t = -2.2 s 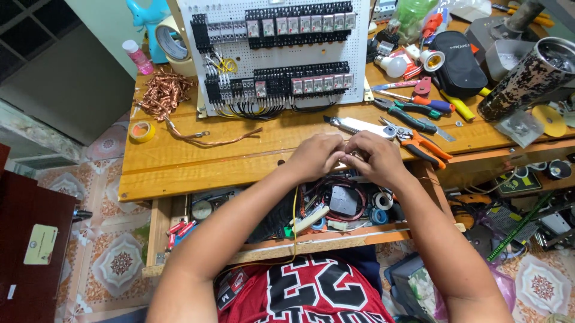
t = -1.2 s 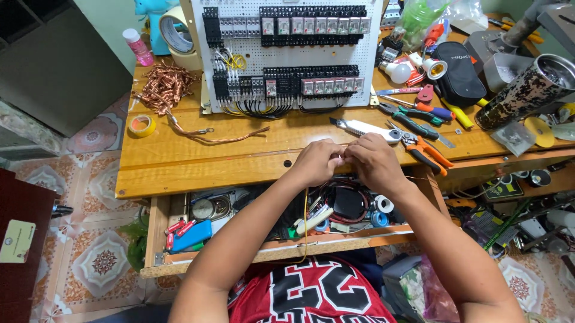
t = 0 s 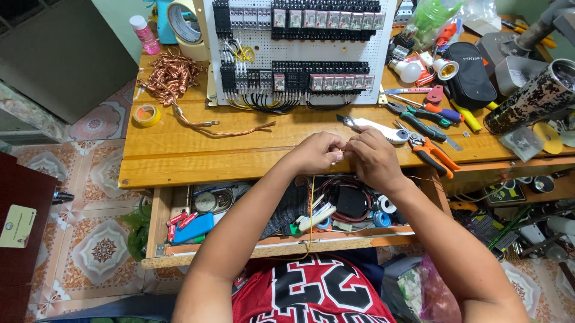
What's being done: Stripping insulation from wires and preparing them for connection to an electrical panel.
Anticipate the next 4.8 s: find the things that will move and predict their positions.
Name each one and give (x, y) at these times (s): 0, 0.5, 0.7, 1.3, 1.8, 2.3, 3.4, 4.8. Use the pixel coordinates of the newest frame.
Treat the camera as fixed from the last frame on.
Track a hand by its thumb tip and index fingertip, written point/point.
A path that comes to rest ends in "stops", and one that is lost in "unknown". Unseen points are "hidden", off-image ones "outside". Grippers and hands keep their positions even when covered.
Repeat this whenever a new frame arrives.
thin yellow wire: (312, 202) (293, 197) (289, 196) (283, 197) (281, 196) (281, 193) (279, 193) (291, 213)
left hand: (341, 158)/(344, 156) (338, 154)/(344, 153) (334, 152)/(340, 152) (329, 151)/(332, 151) (324, 149)/(326, 148) (324, 150)/(326, 149) (325, 150)/(326, 151) (355, 153)/(362, 147)
right hand: (344, 148)/(346, 149) (342, 147)/(344, 149) (342, 146)/(345, 148) (340, 146)/(344, 149) (344, 145)/(347, 140) (343, 154)/(342, 147) (342, 146)/(344, 148) (360, 156)/(359, 147)

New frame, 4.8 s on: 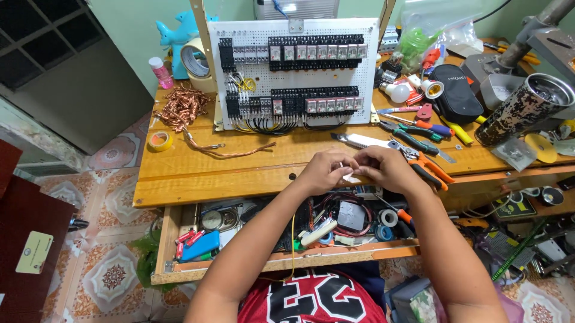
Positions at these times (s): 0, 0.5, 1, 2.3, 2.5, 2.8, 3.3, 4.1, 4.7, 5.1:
thin yellow wire: (293, 228) (293, 227) (295, 226) (292, 219) (291, 219) (289, 218) (290, 215) (257, 184) (242, 184) (244, 180)
left hand: (351, 169)/(357, 162) (357, 173)/(359, 168) (352, 173)/(349, 169) (112, 150)/(110, 149) (128, 163)/(123, 165) (133, 156)/(122, 147) (327, 179)/(329, 159) (239, 186)/(242, 188) (131, 195)/(133, 195) (135, 187)/(132, 186)

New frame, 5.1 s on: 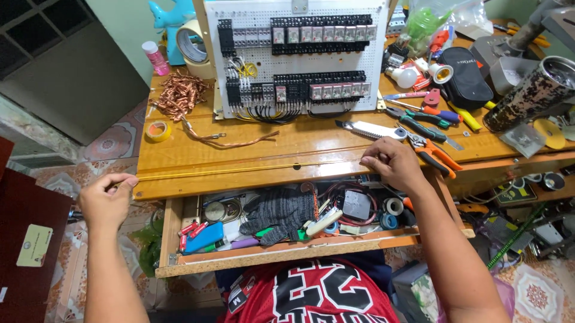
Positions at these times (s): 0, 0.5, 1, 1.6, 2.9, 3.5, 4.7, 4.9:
white utility knife: (372, 129) (372, 129) (372, 129) (372, 129) (351, 125) (280, 117) (290, 139) (253, 147)
left hand: (133, 179)/(131, 177) (131, 180)/(126, 180) (131, 183)/(128, 183) (130, 182)/(126, 185) (135, 177)/(137, 179) (136, 174)/(136, 177) (142, 163)/(141, 160) (144, 164)/(143, 162)
right hand: (362, 160)/(365, 158) (385, 158)/(382, 156) (427, 155)/(426, 157) (420, 180)/(418, 185) (353, 133)/(339, 115) (270, 123)/(261, 112) (278, 143)/(273, 135) (239, 154)/(237, 149)

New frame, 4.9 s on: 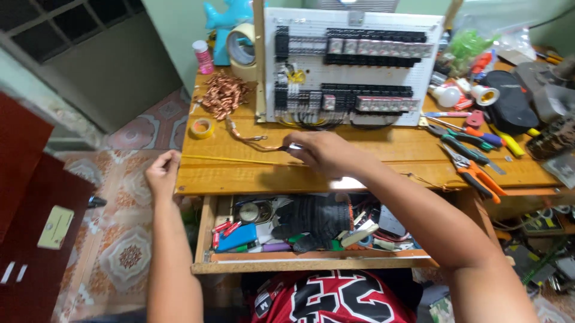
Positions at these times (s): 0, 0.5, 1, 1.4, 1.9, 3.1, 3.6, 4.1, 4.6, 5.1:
thin yellow wire: (279, 164) (327, 167) (325, 167) (312, 165) (310, 165) (320, 164) (308, 161) (303, 160) stops
white utility knife: (304, 148) (227, 155) (214, 150) (213, 148) (224, 149) (226, 146) (225, 148) (228, 148) (231, 148) (236, 151)
right hand: (291, 153)/(288, 148) (203, 161)/(204, 159) (196, 154)/(203, 156) (193, 152)/(202, 154) (198, 148)/(204, 153) (199, 147)/(206, 152) (198, 146)/(203, 154) (199, 145)/(203, 151) (204, 145)/(207, 152) (209, 148)/(213, 155)

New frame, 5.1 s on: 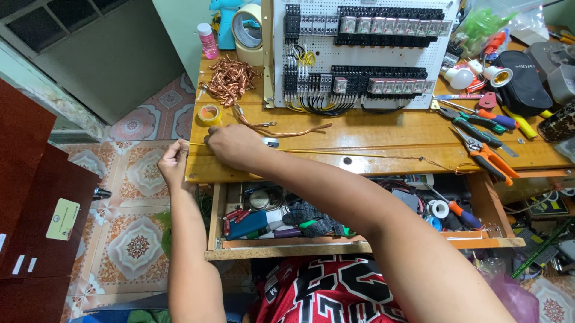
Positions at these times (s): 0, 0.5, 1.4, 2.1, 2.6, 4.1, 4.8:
thin yellow wire: (310, 153) (333, 155) (321, 154) (317, 153) stops
white utility knife: (243, 143) (232, 142) (232, 141) (241, 143) (243, 146) (259, 147) (260, 146)
right hand: (216, 141)/(221, 147) (214, 148)/(218, 148) (209, 145)/(215, 149) (218, 142)/(223, 147) (218, 145)/(223, 150) (237, 147)/(237, 152) (238, 145)/(232, 148)

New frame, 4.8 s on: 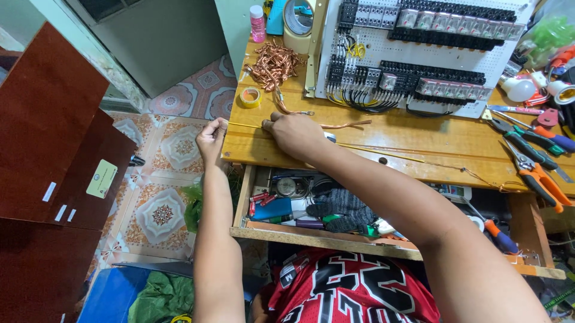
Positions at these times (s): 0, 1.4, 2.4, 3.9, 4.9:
thin yellow wire: (350, 148) (354, 146) (374, 150) (370, 149) (374, 152)
left hand: (227, 122)/(226, 120) (252, 118)/(254, 120) (251, 120)/(252, 121) (257, 125)/(249, 124) (256, 128)/(248, 125)
right hand: (279, 128)/(272, 130) (277, 125)/(275, 128) (284, 130)/(284, 130) stops

